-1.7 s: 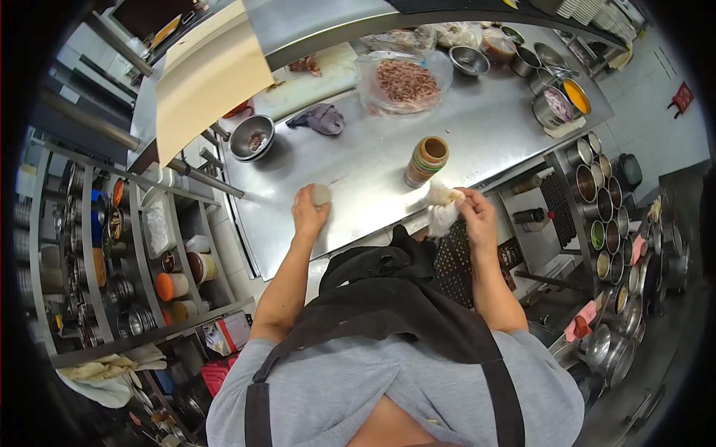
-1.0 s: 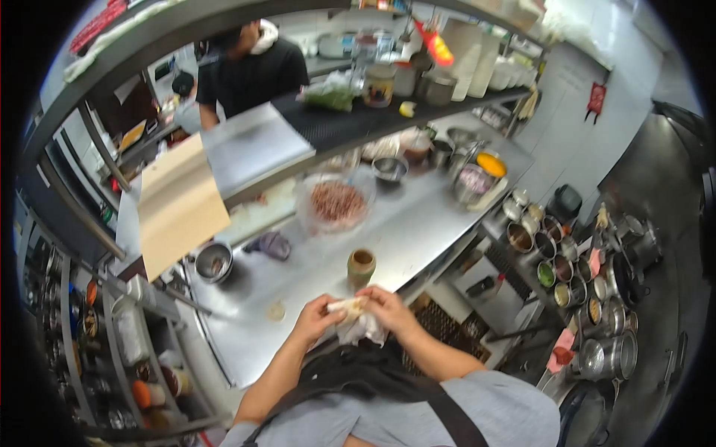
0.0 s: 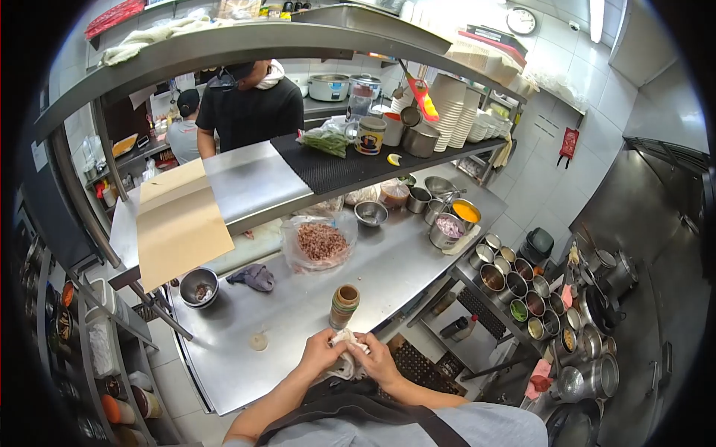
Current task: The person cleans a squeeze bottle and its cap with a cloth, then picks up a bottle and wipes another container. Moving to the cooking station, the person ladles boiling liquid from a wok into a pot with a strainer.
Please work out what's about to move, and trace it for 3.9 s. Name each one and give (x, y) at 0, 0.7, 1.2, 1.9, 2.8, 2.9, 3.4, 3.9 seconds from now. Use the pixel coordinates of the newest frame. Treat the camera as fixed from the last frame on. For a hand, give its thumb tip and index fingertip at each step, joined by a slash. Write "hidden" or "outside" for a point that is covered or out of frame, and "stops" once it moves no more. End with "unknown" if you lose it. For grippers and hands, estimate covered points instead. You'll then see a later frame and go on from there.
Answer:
stained white cloth: (347, 346) (402, 319) (357, 299) (358, 312) (359, 315) (356, 312) (355, 316) (349, 312)
brown sauce squeeze bottle: (343, 306) (343, 306) (342, 304) (344, 295) (337, 300) (338, 299) (339, 296) (334, 295)
left hand: (348, 346)/(341, 342) (320, 323)/(308, 306) (349, 314)/(343, 286) (349, 306)/(333, 289) (344, 313)/(331, 281) (344, 313)/(335, 283) (341, 305)/(322, 286) (337, 304)/(321, 290)
right hand: (351, 347)/(356, 342) (398, 317)/(400, 305) (357, 306)/(355, 292) (346, 304)/(348, 294) (347, 307)/(346, 297) (346, 305)/(343, 295) (344, 302)/(344, 292) (335, 305)/(337, 295)

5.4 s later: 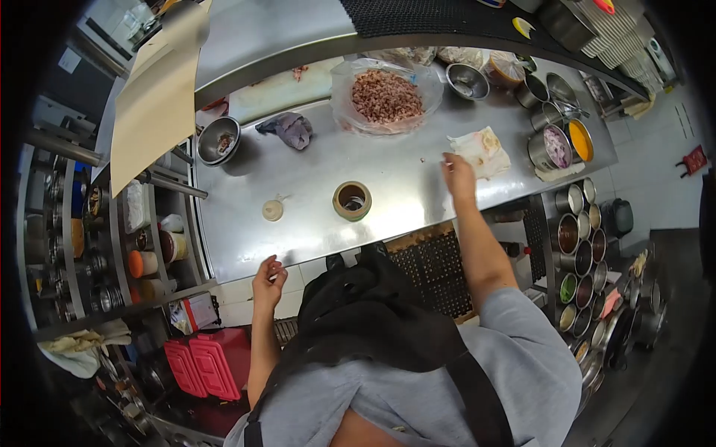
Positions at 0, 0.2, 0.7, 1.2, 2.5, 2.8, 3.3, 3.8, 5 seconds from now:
left hand: (284, 273)/(276, 257) (300, 299)/(290, 285) (312, 368)/(306, 367) (264, 372)/(261, 366) (143, 302)/(149, 302) (111, 261)/(117, 256) (79, 238)/(88, 230) (117, 162)/(119, 159) (121, 132)/(123, 134)
right hand: (443, 165)/(443, 155) (420, 158)/(422, 157) (441, 147)/(443, 154) (294, 334)/(303, 328) (151, 231)/(159, 228) (143, 234)/(150, 236) (147, 202)/(154, 202) (123, 150)/(131, 147) (123, 126)/(125, 125)

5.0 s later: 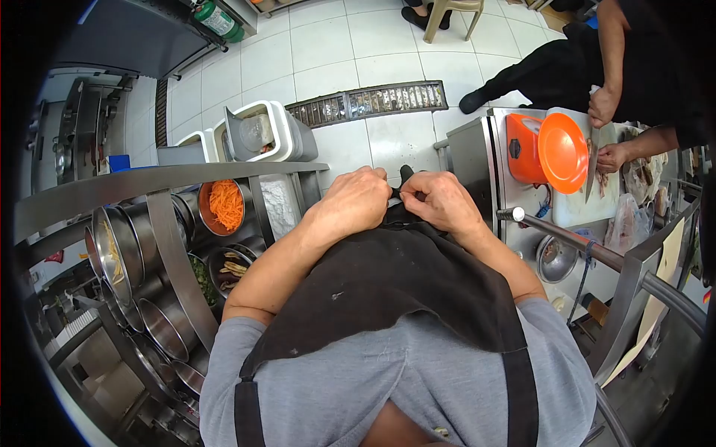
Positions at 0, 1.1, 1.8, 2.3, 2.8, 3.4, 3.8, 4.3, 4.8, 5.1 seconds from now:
white paper napkin: hidden (386, 199) (353, 186) hidden (416, 383) (306, 128) (327, 136) (352, 146) (373, 156) (352, 145)
left hand: (382, 197)/(380, 199) (373, 201)/(372, 198) (322, 124)/(325, 121) outside (214, 397)/(272, 390) (307, 125)/(303, 84) (353, 367)/(356, 357) outside (368, 119)/(393, 113) (323, 97)/(358, 107)
right hand: (407, 196)/(407, 191) (402, 192)/(404, 188) (422, 173)/(391, 151) outside (430, 389)/(400, 394) outside/(390, 417) (400, 390)/(444, 312) (436, 374)/(457, 324) (387, 218)/(398, 152) (397, 181)/(397, 165)

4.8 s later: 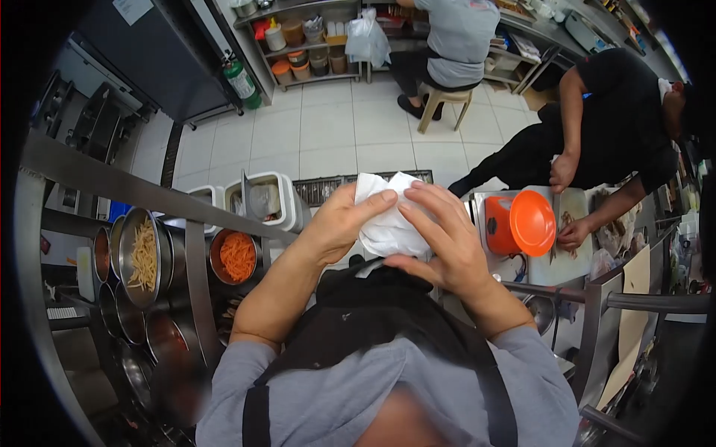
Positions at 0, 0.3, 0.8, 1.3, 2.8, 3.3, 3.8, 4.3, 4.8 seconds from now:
white paper napkin: (392, 217) (372, 213) (376, 205) (377, 222) hidden (208, 29) hidden hidden hidden
left hand: (390, 194)/(403, 192) (356, 176)/(377, 187) (354, 173)/(369, 188) (377, 214)/(383, 198) outside (198, 42)/(215, 24) (140, 70)/(145, 66) (104, 139)/(102, 147) (92, 184)/(91, 195)
right hand: (398, 257)/(409, 212) (402, 239)/(403, 227) (388, 237)/(393, 201) (393, 206)/(388, 193) (332, 25)/(325, 27) (272, 73)/(278, 75) (257, 73)/(260, 73) (165, 124)/(167, 123) (146, 161)/(147, 161)

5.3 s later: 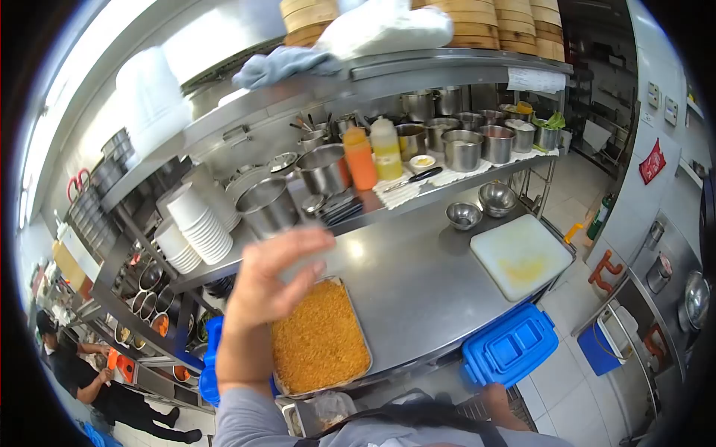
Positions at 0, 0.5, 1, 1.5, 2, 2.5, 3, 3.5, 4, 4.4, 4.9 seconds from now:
plastic pack of white napkins: (386, 31) (399, 30) (383, 36) (373, 36) (368, 33) (372, 31) (381, 30) (379, 37) (389, 29) (389, 29) hidden
white paper napkin: hidden hidden hidden hidden hidden hidden hidden outside (325, 52) (352, 346) (295, 442)
left hand: (319, 264)/(327, 243) outside (378, 22)/(367, 20) (357, 15)/(352, 17) outside outside outside outside outside (333, 315)/(329, 306) outside
right hand: (483, 392)/(485, 392) (506, 381)/(506, 380) (513, 378)/(515, 377) (514, 377)/(516, 378) (512, 386)/(514, 386) (506, 361)/(506, 361) (496, 204)/(494, 193) (393, 21)/outside (424, 76)/(442, 33) (347, 343)/(334, 312) (288, 434)/(289, 436)

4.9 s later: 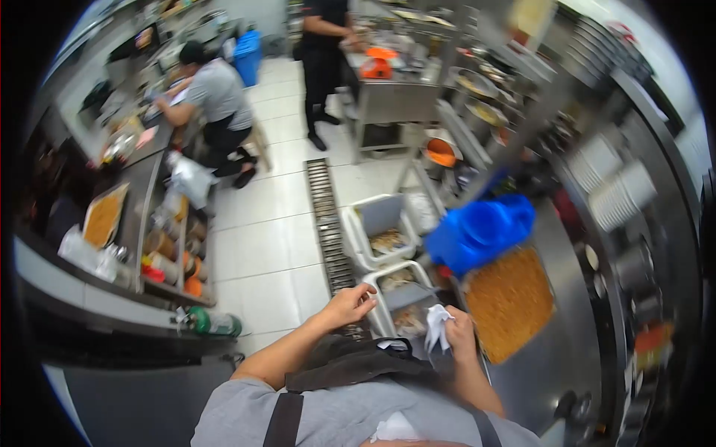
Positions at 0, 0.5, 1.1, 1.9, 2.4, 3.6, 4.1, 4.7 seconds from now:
white paper napkin: (437, 327) (360, 272) (322, 140) (302, 93) (294, 76) (278, 51) (266, 40) hidden
left hand: (375, 303)/(373, 293) (270, 228)/(270, 224) (250, 231)/(249, 235) (262, 98)/(260, 99) (264, 79)/(263, 81) outside outside (210, 7)/(210, 4)
right hand: (447, 321)/(442, 319) (366, 263)/(365, 264) (325, 132)/(325, 135) (340, 113)/(341, 116) (296, 72)/(295, 73) (278, 48)/(278, 51) (267, 37)/(267, 39) (254, 40)/(256, 41)

